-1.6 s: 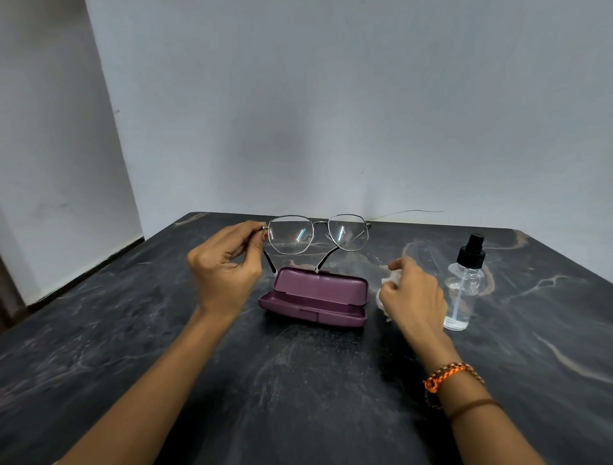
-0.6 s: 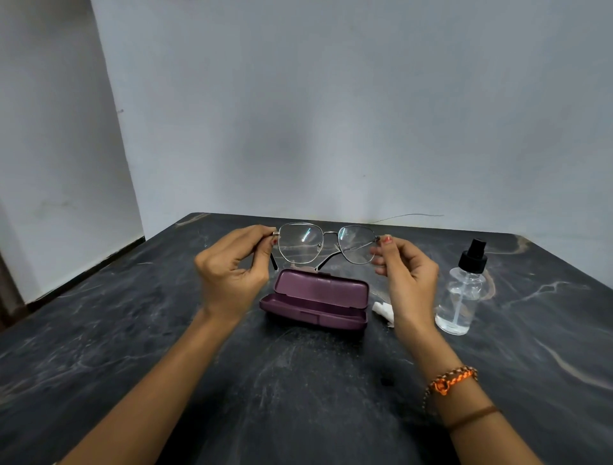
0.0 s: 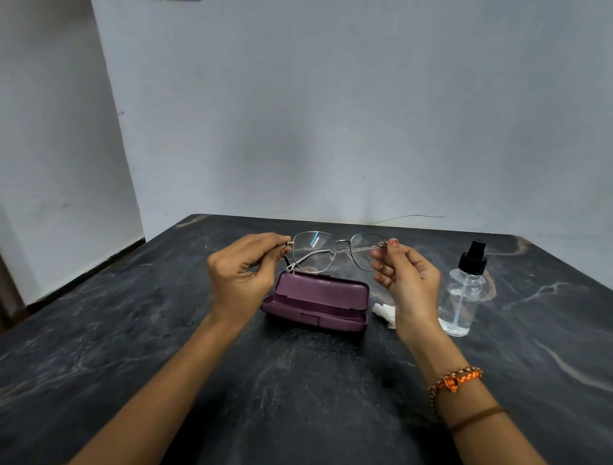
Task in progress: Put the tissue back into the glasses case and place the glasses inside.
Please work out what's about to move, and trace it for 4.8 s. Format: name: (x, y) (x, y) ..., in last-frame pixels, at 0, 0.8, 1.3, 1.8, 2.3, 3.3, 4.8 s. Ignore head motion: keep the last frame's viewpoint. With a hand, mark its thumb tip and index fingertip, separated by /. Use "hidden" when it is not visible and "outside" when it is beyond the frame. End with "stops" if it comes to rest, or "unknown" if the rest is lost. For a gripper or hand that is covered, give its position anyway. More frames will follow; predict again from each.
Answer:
metal-framed eyeglasses: (340, 251) (330, 249) (319, 251) (255, 249) (209, 288) (209, 316) (210, 316)
left hand: (282, 245)/(282, 232) (281, 239)/(281, 224) (271, 241)/(278, 235) (212, 229)/(217, 227) (186, 252)/(186, 258) (171, 251)/(203, 274) (297, 245)/(301, 241)
right hand: (388, 238)/(378, 245) (377, 244)/(368, 251) (363, 250)/(356, 259) (306, 259)/(304, 261) (255, 296)/(253, 297) (239, 314)/(246, 301) (379, 304)/(394, 308)

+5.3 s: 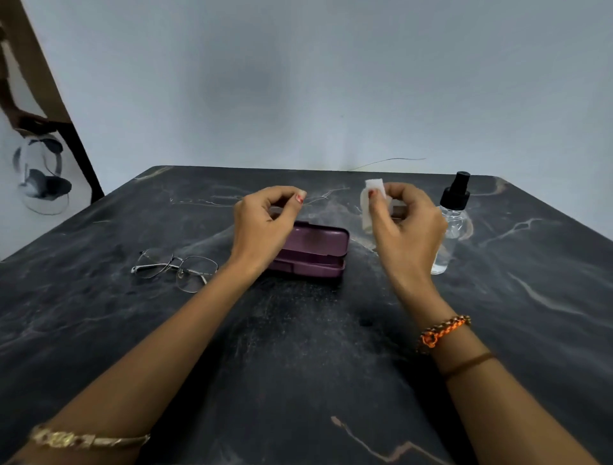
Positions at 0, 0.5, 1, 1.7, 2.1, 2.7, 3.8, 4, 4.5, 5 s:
white tissue: (372, 203) (342, 209) (319, 211) (317, 218) (293, 237) (293, 257) (305, 263) stops
left hand: (300, 190)/(305, 185) (325, 202)/(335, 192) (318, 206)/(327, 209) (274, 199)/(281, 199) (250, 214)/(256, 210) (252, 237)/(258, 233) (268, 260)/(273, 243) (264, 258)/(278, 254) stops
right hand: (375, 186)/(372, 189) (355, 191)/(348, 194) (325, 207)/(326, 196) (366, 212)/(376, 199) (336, 232)/(329, 227) (330, 250)/(332, 245) (354, 256)/(344, 257) (361, 253)/(354, 261) (346, 260)/(350, 267) (351, 255)/(350, 261)

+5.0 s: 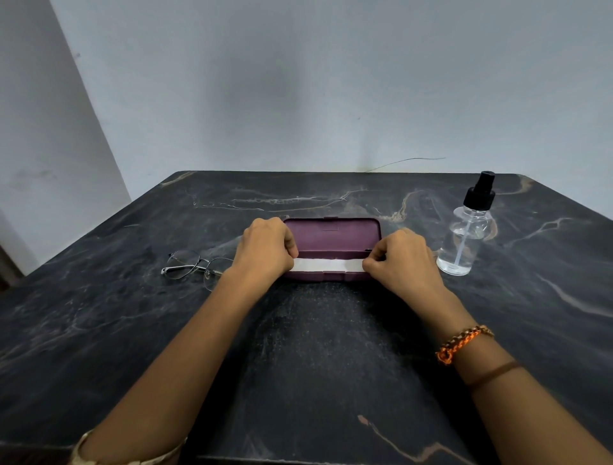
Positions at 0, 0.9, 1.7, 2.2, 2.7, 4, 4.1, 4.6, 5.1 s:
metal-framed eyeglasses: (199, 268) (199, 268) (199, 268) (201, 271) (211, 258) (329, 235) (327, 239) (328, 251) (332, 255)
left hand: (282, 259)/(297, 258) (276, 215)/(283, 216) (159, 245)/(145, 239) (167, 257)/(178, 251) (175, 252)/(181, 244) (285, 240)/(283, 231) (282, 244)/(283, 235) (284, 256)/(286, 248) (286, 261)/(292, 257)
right hand: (372, 256)/(371, 262) (346, 240)/(343, 240) (256, 286)/(266, 277) (252, 286)/(260, 283) (262, 265)/(268, 267) (377, 226)/(366, 235) (374, 228)/(365, 235) (374, 243)/(368, 249) (380, 244)/(370, 249)

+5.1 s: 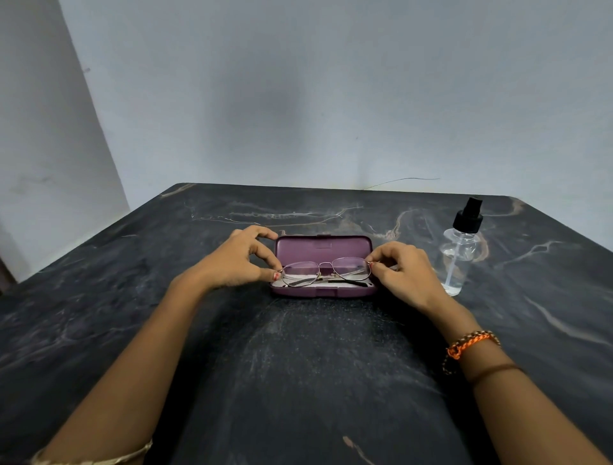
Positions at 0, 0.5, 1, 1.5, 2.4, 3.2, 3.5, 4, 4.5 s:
left hand: (280, 276)/(285, 273) (280, 275)/(288, 271) (279, 277)/(286, 269) (279, 277)/(286, 269) (303, 287)/(310, 238) (313, 287)/(323, 244) (313, 284)/(322, 242) (314, 292)/(323, 244) (313, 294)/(313, 243)
right hand: (372, 262)/(363, 266) (374, 270)/(365, 268) (358, 257)/(362, 241) (331, 297)/(357, 229) (334, 298)/(346, 241) (329, 286)/(329, 247) (329, 285)/(330, 245) (327, 288)/(328, 249) (322, 290)/(327, 248)

